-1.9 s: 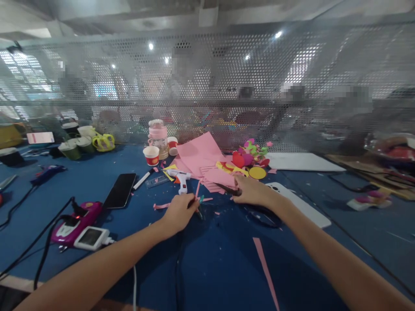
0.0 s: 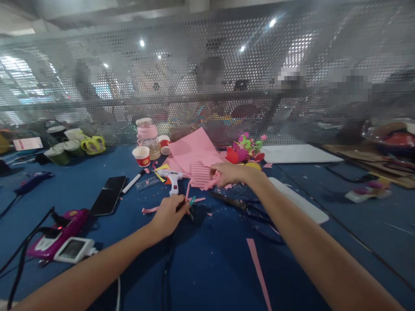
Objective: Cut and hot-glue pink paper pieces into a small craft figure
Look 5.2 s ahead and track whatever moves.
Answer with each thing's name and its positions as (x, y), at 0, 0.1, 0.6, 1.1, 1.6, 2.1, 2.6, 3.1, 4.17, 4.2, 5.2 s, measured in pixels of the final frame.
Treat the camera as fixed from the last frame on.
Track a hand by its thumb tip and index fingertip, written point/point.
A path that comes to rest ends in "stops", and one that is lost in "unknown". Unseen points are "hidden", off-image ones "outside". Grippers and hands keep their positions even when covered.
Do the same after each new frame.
thin rolled pink paper stick: (188, 191) (188, 192) (187, 192) (185, 191) (184, 189) (188, 191) (188, 194) (162, 181) (155, 170) (155, 169) (185, 191)
folded pink paper strip: hidden hidden (215, 160) (216, 155) (216, 149) (221, 147) (218, 150) (206, 174) (204, 201) (205, 201) (235, 189)
left hand: (190, 202)/(187, 213) (190, 201)/(187, 213) (191, 201)/(188, 213) (189, 199)/(188, 212) (188, 198)/(187, 210) (195, 202)/(191, 213) (196, 195)/(198, 204) (173, 180)/(174, 194) (177, 186)/(164, 189) (177, 185)/(163, 189) (189, 197)/(183, 206)
right hand: (221, 184)/(211, 177) (219, 185)/(211, 180) (215, 164)/(221, 167) (211, 152)/(219, 156) (212, 148)/(217, 151) (212, 147)/(223, 154) (211, 147)/(218, 152) (193, 169)/(199, 170) (191, 207)/(194, 204) (192, 206)/(198, 205) (215, 188)/(223, 194)

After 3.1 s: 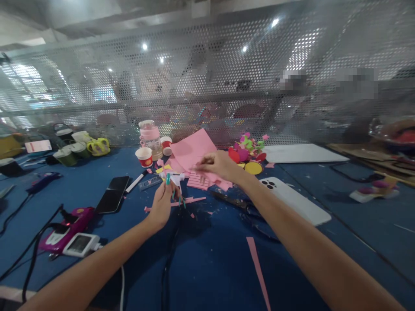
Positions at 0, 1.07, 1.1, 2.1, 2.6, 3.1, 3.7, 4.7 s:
thin rolled pink paper stick: (163, 180) (157, 169) (157, 169) (186, 190) (182, 175) (176, 180) (169, 174) (170, 174)
folded pink paper strip: (206, 174) (202, 199) (204, 199) (232, 188) (221, 192) (217, 187) (205, 185) (193, 184)
left hand: (173, 179)/(174, 192) (178, 185)/(165, 188) (177, 184)/(164, 188) (189, 196)/(184, 204) (185, 185)/(180, 194) (182, 181)/(180, 191) (179, 178)/(177, 186) (174, 176)/(181, 179)
right hand: (193, 168)/(200, 169) (191, 205)/(194, 202) (193, 204)/(198, 204) (215, 187)/(222, 193) (210, 189)/(212, 190) (200, 186)/(194, 186) (189, 178)/(190, 183) (193, 177)/(198, 187)

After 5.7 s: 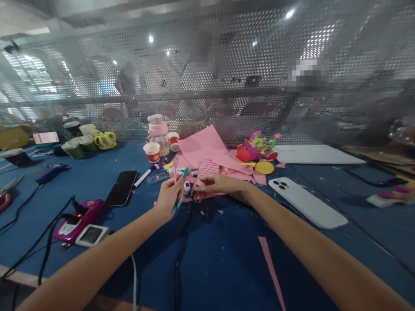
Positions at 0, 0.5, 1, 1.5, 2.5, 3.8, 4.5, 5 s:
thin rolled pink paper stick: (176, 173) (169, 174) (173, 175) (182, 181) (185, 183) (185, 182) (179, 181) (174, 179)
white hot glue gun: (185, 180) (186, 174) (186, 170) (230, 176) (218, 180) (216, 179) (229, 169) (193, 173)
folded pink paper strip: (200, 184) (216, 210) stops
left hand: (189, 175)/(182, 189) (185, 175)/(186, 183) (190, 177)/(187, 192) (194, 184)/(194, 193) (196, 187)/(201, 193) (197, 186)/(199, 195) (191, 181)/(194, 188) (192, 180)/(192, 189)

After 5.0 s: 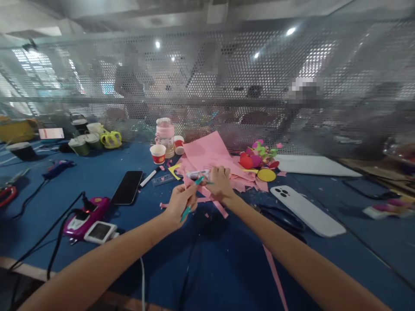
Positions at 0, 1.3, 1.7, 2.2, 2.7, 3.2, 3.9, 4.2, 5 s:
thin rolled pink paper stick: (185, 179) (207, 180) (208, 182) (209, 184) stops
white hot glue gun: (200, 175) (209, 171) stops
folded pink paper strip: (219, 207) (237, 204) (240, 206) stops
left hand: (203, 181)/(202, 190) (215, 188)/(207, 194) (216, 190)/(208, 195) (218, 192)/(210, 196) stops
right hand: (202, 174)/(206, 173) (218, 182)/(217, 188) (217, 182)/(213, 187) (217, 182)/(215, 187) (217, 182)/(218, 189) (219, 182)/(220, 189) (219, 182)/(221, 190) (218, 183)/(222, 191) (217, 186)/(221, 191)

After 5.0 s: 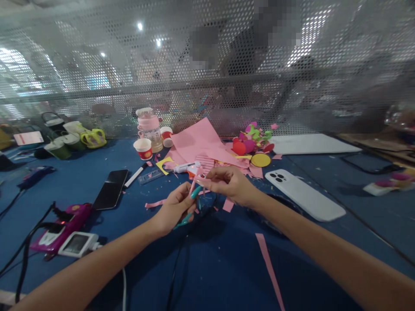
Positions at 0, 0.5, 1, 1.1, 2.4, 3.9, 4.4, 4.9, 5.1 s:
thin rolled pink paper stick: (193, 184) (193, 186) (193, 185) (193, 185) (193, 184) (184, 182) (192, 183) (191, 182) (187, 183)
folded pink paper strip: (228, 204) (227, 204) (221, 198) (221, 198) (203, 182) hidden hidden hidden hidden
left hand: (199, 194)/(194, 198) (200, 193)/(193, 199) (199, 193)/(193, 199) (200, 193)/(193, 199) (199, 194)/(193, 198) (197, 191)/(193, 191) (203, 204)/(194, 185) (190, 189)/(174, 166) (192, 192)/(181, 167)
right hand: (199, 184)/(206, 188) (200, 184)/(207, 190) (201, 182)/(204, 189) (201, 183)/(205, 192) (200, 187)/(203, 195) (182, 188)/(180, 188) (194, 177)/(195, 175) (191, 188)/(188, 184) (188, 195)/(188, 193)

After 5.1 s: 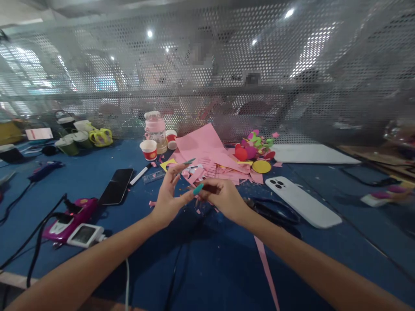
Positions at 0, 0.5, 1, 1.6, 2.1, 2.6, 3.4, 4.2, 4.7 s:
left hand: (197, 190)/(186, 167) (191, 188)/(187, 170) (193, 188)/(187, 170) (191, 188)/(186, 171) (190, 188)/(185, 171) (187, 186)/(186, 170) (185, 182)/(185, 172) (186, 192)/(180, 170) (187, 184)/(183, 170)

